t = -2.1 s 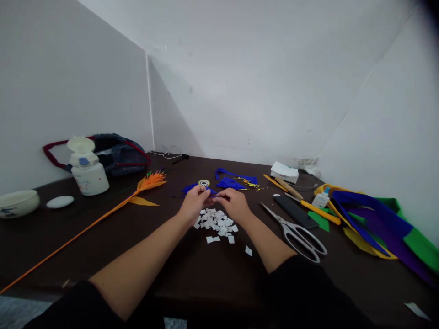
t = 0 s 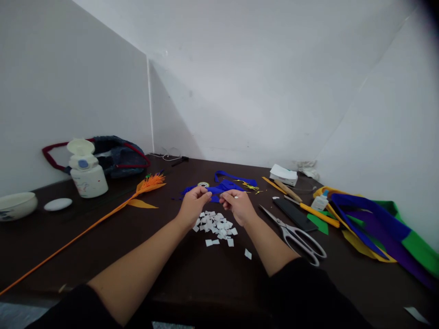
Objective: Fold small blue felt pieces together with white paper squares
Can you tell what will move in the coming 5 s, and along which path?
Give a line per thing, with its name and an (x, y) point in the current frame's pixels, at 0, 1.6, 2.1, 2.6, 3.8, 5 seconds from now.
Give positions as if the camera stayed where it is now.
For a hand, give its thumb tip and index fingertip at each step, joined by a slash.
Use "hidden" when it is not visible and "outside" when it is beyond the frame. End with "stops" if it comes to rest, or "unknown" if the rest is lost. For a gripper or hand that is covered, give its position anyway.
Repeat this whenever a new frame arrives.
right hand: (223, 194)/(223, 197) (233, 217)/(232, 217) (236, 193)/(235, 196) (251, 185)/(252, 186) (215, 199)/(211, 200) (222, 194)/(222, 195)

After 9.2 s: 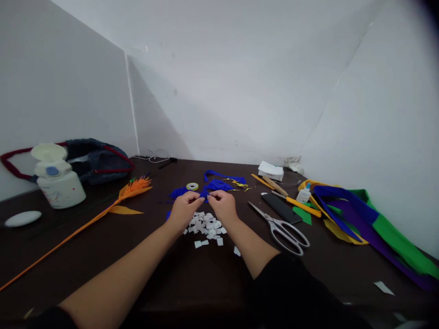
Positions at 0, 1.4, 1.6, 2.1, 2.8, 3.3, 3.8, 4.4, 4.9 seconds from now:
small blue felt piece: (204, 195) (201, 198) (201, 198) (201, 199) (202, 203) (203, 203) (203, 203) (201, 202) (204, 200)
right hand: (210, 197)/(207, 197) (209, 201)/(205, 201) (208, 201)/(206, 202) (207, 203)/(207, 204) (275, 207)/(283, 199) (274, 208)/(281, 198) (268, 204)/(275, 195) (203, 200)/(200, 199) (207, 202)/(206, 202)

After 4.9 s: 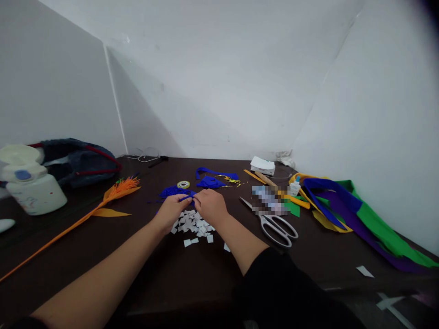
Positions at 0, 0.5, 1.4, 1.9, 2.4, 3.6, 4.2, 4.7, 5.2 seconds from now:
left hand: (194, 199)/(195, 203) (194, 201)/(194, 204) (195, 202)/(196, 204) (195, 202)/(194, 204) (195, 206)/(195, 206) (191, 197)/(191, 199) (188, 206)/(187, 215) (188, 209)/(185, 214) (188, 204)/(188, 212)
right hand: (195, 200)/(195, 201) (196, 200)/(196, 201) (197, 202)/(194, 198) (197, 201)/(196, 202) (196, 206)/(199, 203) (194, 199)/(191, 198) (190, 209)/(192, 211) stops

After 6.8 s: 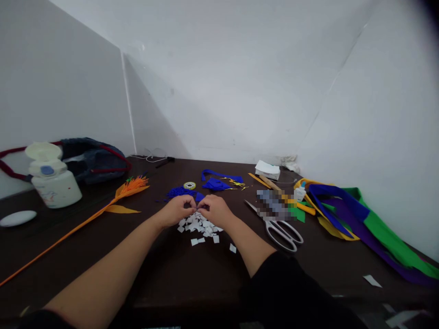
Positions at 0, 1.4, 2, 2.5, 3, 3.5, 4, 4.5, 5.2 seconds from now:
right hand: (200, 210)/(199, 209) (177, 219)/(169, 214) (200, 201)/(199, 201) (202, 201)/(203, 204) (203, 203)/(202, 204) (203, 202)/(200, 202) stops

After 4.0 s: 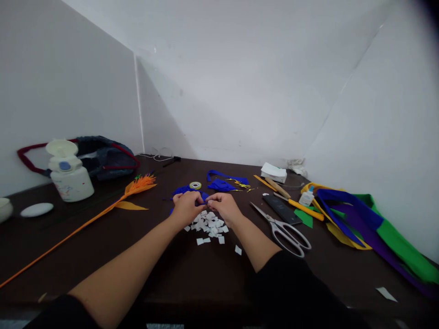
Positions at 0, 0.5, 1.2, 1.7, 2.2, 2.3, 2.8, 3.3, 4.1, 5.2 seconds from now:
left hand: (206, 205)/(201, 205) (206, 205)/(202, 205) (205, 205)/(202, 204) (208, 204)/(203, 205) (210, 203)/(205, 208) (211, 204)/(206, 209) (212, 204)/(210, 211) (212, 204)/(211, 211) (212, 204)/(212, 212) (211, 206)/(213, 215)
right hand: (209, 203)/(206, 200) (209, 199)/(208, 202) (210, 200)/(207, 199) (211, 195)/(213, 203) (210, 196)/(209, 198) (210, 196)/(211, 199) (210, 195)/(212, 198) (208, 196)/(216, 201) (210, 193)/(213, 199) (213, 194)/(214, 198)

